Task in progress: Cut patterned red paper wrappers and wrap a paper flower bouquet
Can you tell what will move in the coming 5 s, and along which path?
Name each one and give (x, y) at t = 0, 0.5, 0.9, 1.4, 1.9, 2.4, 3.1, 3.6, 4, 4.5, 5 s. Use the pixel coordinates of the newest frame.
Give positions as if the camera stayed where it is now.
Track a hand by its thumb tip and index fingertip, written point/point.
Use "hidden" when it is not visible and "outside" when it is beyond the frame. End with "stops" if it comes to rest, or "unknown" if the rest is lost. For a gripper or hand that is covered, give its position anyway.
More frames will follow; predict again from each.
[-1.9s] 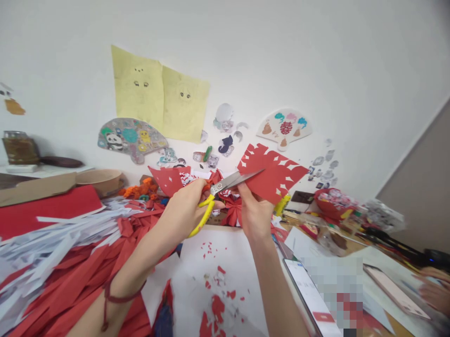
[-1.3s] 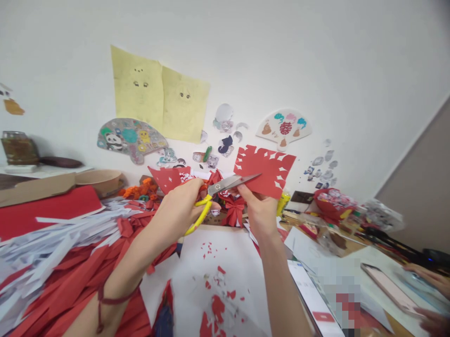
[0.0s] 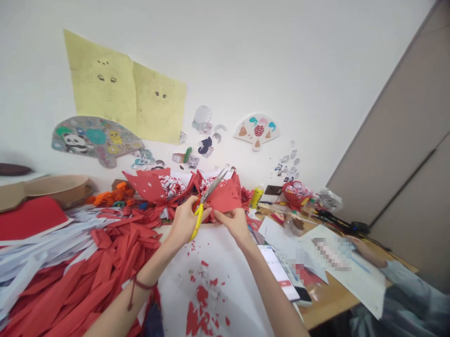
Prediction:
scissors with yellow and red handles: (204, 199) (205, 199) (201, 200) (197, 210) (174, 186) (174, 188) (180, 202) (183, 205) (187, 202) (190, 200) (189, 199)
red paper with cut-out pattern: (225, 197) (223, 198) (220, 201) (230, 201) (205, 181) (203, 187) (229, 171) (223, 174) (216, 175) (213, 185) (217, 176)
left hand: (212, 208)/(205, 207) (211, 209)/(204, 208) (206, 209)/(201, 207) (195, 221)/(190, 219) (188, 190)/(186, 200) (193, 193)/(185, 195) (188, 211)/(178, 209) (188, 210)/(180, 210) (195, 209)/(181, 208) (197, 208)/(185, 209) (197, 205)/(187, 208)
right hand: (213, 210)/(213, 208) (211, 211)/(210, 207) (213, 212)/(213, 212) (227, 209)/(228, 216) (209, 191)/(208, 200) (204, 196)/(204, 200) (227, 184)/(234, 177) (225, 187)/(235, 173) (218, 193)/(226, 180) (215, 192)/(215, 187) (213, 192)/(211, 194)

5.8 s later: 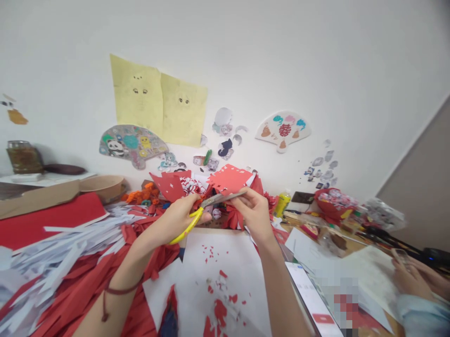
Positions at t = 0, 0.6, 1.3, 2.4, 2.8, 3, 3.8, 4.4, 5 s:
scissors with yellow and red handles: (204, 205) (210, 207) (214, 206) stops
red paper with cut-out pattern: (231, 181) (236, 179) (247, 168) (249, 179) (250, 179) (252, 191) (248, 179) (233, 179) (230, 178)
left hand: (213, 213)/(200, 213) (211, 217)/(203, 212) (215, 216)/(210, 214) (212, 213)/(205, 213) (215, 215)/(207, 215) (215, 215)/(205, 215) (218, 212)/(205, 217) (218, 217)/(207, 222) (220, 217)/(209, 213)
right hand: (231, 196)/(230, 194) (239, 201)/(241, 198) (244, 196)/(243, 193) (242, 195)/(240, 193) (241, 197)/(239, 193) (242, 197)/(239, 193) (241, 193)/(239, 192) (242, 193)/(242, 193) (241, 194)/(238, 190)

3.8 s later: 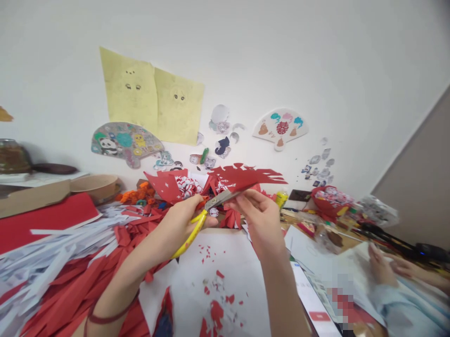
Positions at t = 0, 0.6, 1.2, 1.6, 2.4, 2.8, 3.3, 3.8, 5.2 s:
red paper with cut-out pattern: (245, 178) (229, 178) (226, 177) (228, 173) (234, 174) (234, 171) (234, 169) (235, 166) (235, 176)
left hand: (214, 212)/(200, 218) (214, 218)/(202, 222) (216, 218)/(204, 214) (218, 216)/(204, 212) (217, 213)/(205, 208) (215, 211)/(207, 205) (217, 210)/(206, 206) (218, 211)/(208, 206) (213, 212)/(206, 209)

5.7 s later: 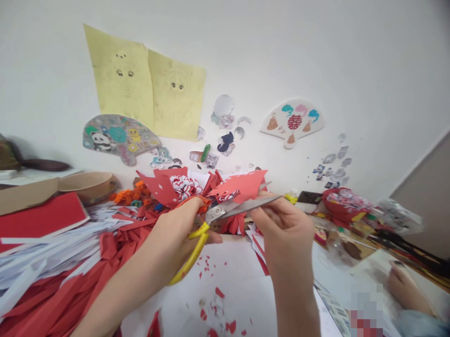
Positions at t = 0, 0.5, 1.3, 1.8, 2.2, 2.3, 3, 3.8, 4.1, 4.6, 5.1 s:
scissors with yellow and red handles: (212, 216) (213, 219) (214, 222) (216, 226) (214, 224) (215, 224) (215, 225) (213, 219) (209, 218) (210, 211) (210, 212)
red paper with cut-out pattern: (240, 186) (240, 193) (238, 200) (239, 203) (242, 207) (241, 206) (241, 209) (235, 199) (231, 187) (262, 167) (251, 169)
left hand: (206, 227)/(201, 225) (208, 231)/(204, 227) (205, 234)/(207, 224) (205, 240)/(206, 232) (206, 237)/(205, 229) (207, 239)/(205, 229) (209, 238)/(210, 227) (212, 232)/(201, 226) (211, 231)/(194, 228) (217, 225)/(198, 228) (213, 222)/(201, 222)
right hand: (249, 206)/(251, 200) (252, 205)/(251, 200) (253, 212)/(252, 209) (255, 221)/(256, 216) (259, 216)/(261, 211) (260, 216)/(261, 212) (257, 225)/(258, 219) (253, 212)/(255, 209) (252, 203)/(257, 204) (269, 190)/(272, 199) (251, 196)/(257, 207)

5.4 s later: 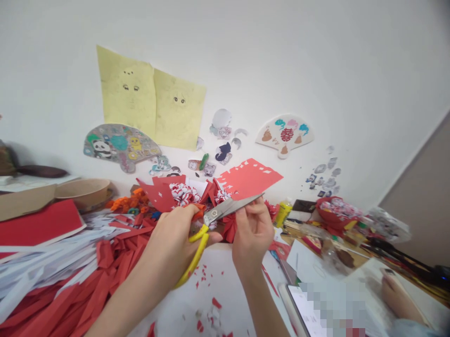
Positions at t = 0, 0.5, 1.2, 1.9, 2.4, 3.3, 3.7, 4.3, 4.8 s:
scissors with yellow and red handles: (210, 217) (210, 218) (212, 221) (212, 221) (211, 222) (212, 223) (213, 225) stops
red paper with cut-out pattern: (248, 181) (265, 187) (281, 191) (281, 189) (273, 185) (266, 186) (266, 186) (265, 190) (264, 191)
left hand: (211, 228)/(199, 230) (215, 229)/(198, 230) (221, 231)/(199, 234) (220, 232)/(201, 233) (218, 233)/(197, 233) (213, 234)/(200, 234) (211, 234)/(200, 236) (220, 240)/(200, 238) (216, 241)/(198, 239)
right hand: (241, 206)/(246, 216) (233, 205)/(235, 197) (239, 207)/(238, 199) (239, 208)/(242, 192) (241, 211)/(238, 200) (244, 214)/(244, 202) (247, 216)/(246, 204) (252, 223)/(249, 212) (250, 224)/(247, 214)

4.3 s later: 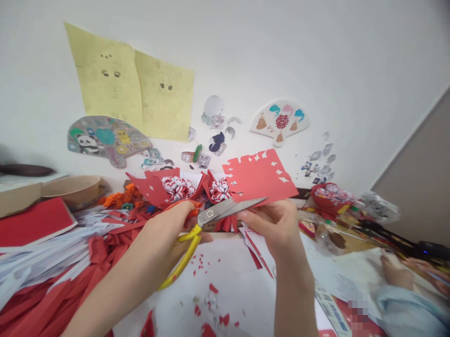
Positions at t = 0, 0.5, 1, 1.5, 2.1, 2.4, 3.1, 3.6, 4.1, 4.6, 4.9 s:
scissors with yellow and red handles: (203, 219) (203, 218) (202, 218) (197, 210) (194, 208) (196, 209) (200, 205) (179, 193) (166, 186) (156, 187) (164, 196)
red paper with cut-out pattern: (258, 178) (257, 179) (255, 179) (261, 195) (258, 203) (254, 209) (189, 271) (189, 271) (181, 265) (187, 236) (185, 245)
left hand: (210, 230)/(190, 230) (207, 232)/(187, 231) (199, 229)/(186, 227) (199, 221)/(180, 223) (194, 217)/(177, 221) (194, 220)/(179, 223) (203, 215)/(189, 219) (180, 204)/(162, 214) (161, 204)/(158, 201) (166, 205)/(164, 199) (182, 205)/(179, 206)
right hand: (240, 211)/(237, 200) (239, 212)/(236, 203) (268, 193)/(257, 193) (249, 206)/(251, 187) (276, 210)/(259, 200) (253, 208)/(250, 204) (219, 216)/(218, 214) (191, 259)/(187, 244) (186, 249)/(189, 244) (213, 218)/(221, 219) (212, 218)/(221, 219)

